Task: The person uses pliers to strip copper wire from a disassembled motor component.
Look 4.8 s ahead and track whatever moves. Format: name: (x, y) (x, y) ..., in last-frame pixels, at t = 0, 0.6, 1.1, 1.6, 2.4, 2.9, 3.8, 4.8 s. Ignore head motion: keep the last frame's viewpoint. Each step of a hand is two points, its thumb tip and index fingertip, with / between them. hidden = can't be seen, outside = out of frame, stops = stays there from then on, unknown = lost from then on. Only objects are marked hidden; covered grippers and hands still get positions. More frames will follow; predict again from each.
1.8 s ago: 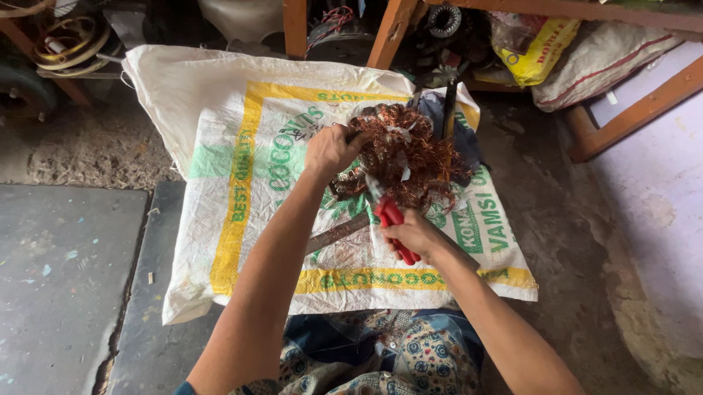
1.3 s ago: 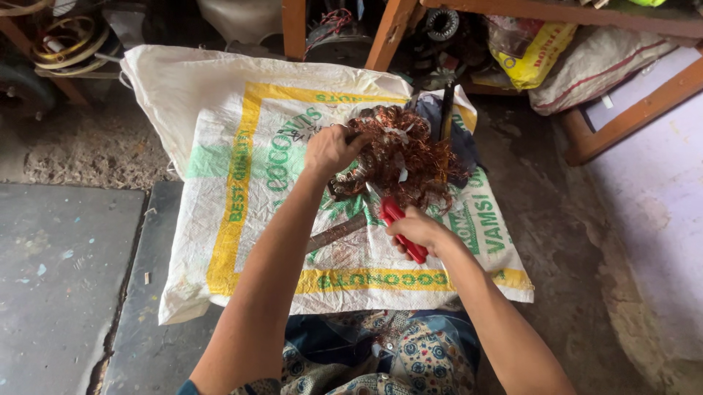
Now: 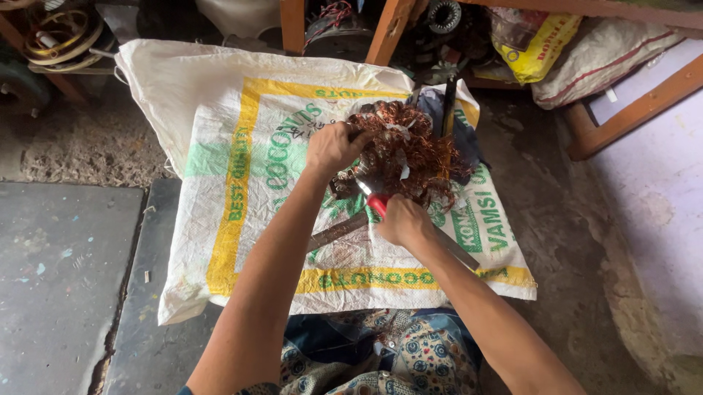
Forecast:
red-handled pliers: (377, 203) (386, 204) (394, 225) (391, 225) (383, 210) (384, 214) (378, 212) (379, 212)
left hand: (373, 134)/(349, 149) (368, 130)/(345, 141) (358, 134)/(346, 145) (356, 131)/(342, 145) (359, 130)/(346, 142) (366, 137)/(347, 144) stops
right hand: (396, 228)/(394, 220) (382, 216)/(381, 214) (395, 245)/(392, 228) (388, 239)/(391, 237) (405, 229)/(399, 226) (385, 231)/(388, 225) (369, 223)/(375, 220) (363, 229)/(379, 231)

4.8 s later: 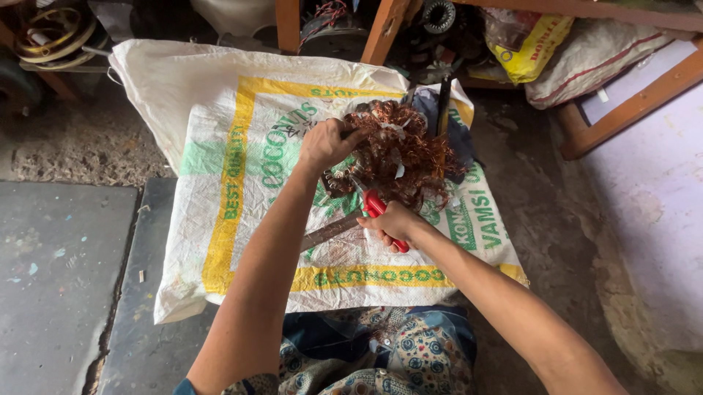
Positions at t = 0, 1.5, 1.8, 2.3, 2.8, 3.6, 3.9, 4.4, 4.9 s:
red-handled pliers: (376, 207) (374, 207) (378, 207) (377, 205) (376, 205) (376, 212) (381, 211) (388, 200) (391, 202)
right hand: (360, 225)/(376, 227) (387, 226)/(387, 223) (374, 223)/(376, 223) (369, 210)/(370, 213) (352, 209)/(367, 218) (363, 223)/(367, 223) (377, 215)/(375, 218) (386, 193)/(377, 203) (388, 194)/(379, 202)

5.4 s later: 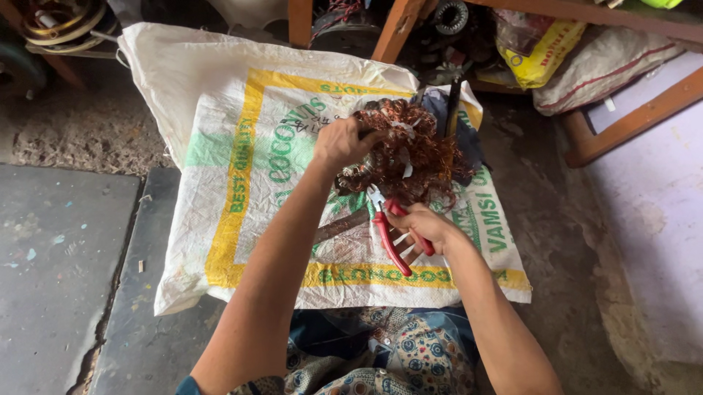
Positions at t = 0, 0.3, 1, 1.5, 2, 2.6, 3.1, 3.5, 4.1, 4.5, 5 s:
red-handled pliers: (390, 219) (387, 220) (381, 222) (387, 211) (372, 202) (379, 201) (387, 215) (396, 216) (395, 218) (387, 210) (403, 201)
right hand: (388, 216)/(388, 224) (384, 210)/(376, 221) (379, 234)/(385, 240) (380, 217)/(392, 216) (367, 203)/(372, 213) (382, 215)/(390, 208) (388, 233)/(381, 225) (395, 232)/(391, 225) (398, 232)/(386, 226) (390, 224)/(384, 221) (402, 230)/(403, 218)

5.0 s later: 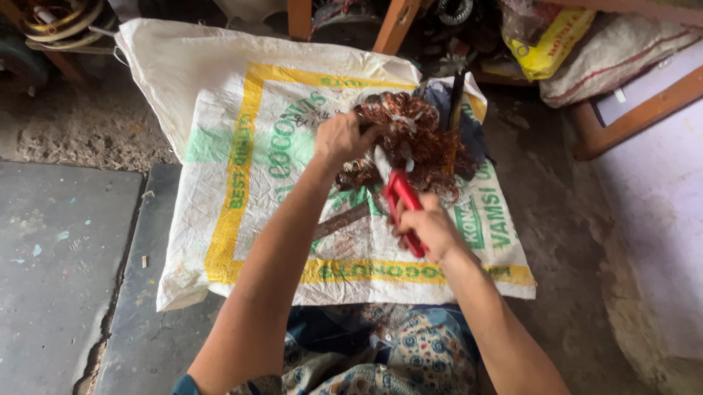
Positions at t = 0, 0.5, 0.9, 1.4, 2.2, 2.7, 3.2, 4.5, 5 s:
red-handled pliers: (401, 197) (386, 209) (377, 204) (390, 192) (402, 215) (401, 212) (404, 216) (390, 201) (398, 211)
left hand: (384, 129)/(356, 140) (381, 125)/(349, 137) (384, 124)/(355, 136) (377, 121)/(349, 129) (368, 140)/(354, 139) (379, 145)/(351, 139) stops
right hand: (401, 227)/(401, 214) (386, 227)/(382, 221) (380, 229)/(379, 233) (399, 213)/(395, 215) (406, 235)/(396, 226) (402, 229)/(391, 220) (404, 232)/(394, 225) (388, 212)/(387, 210) (398, 229)/(393, 227)

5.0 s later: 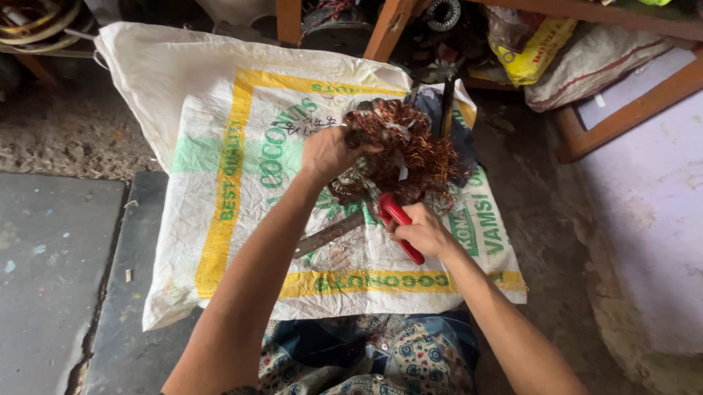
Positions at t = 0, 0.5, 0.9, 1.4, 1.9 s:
red-handled pliers: (394, 216) (383, 210) stops
right hand: (395, 235)/(389, 232) (382, 227)/(378, 220) (378, 220)/(375, 215) (375, 223)/(380, 231) (384, 225)/(389, 234)

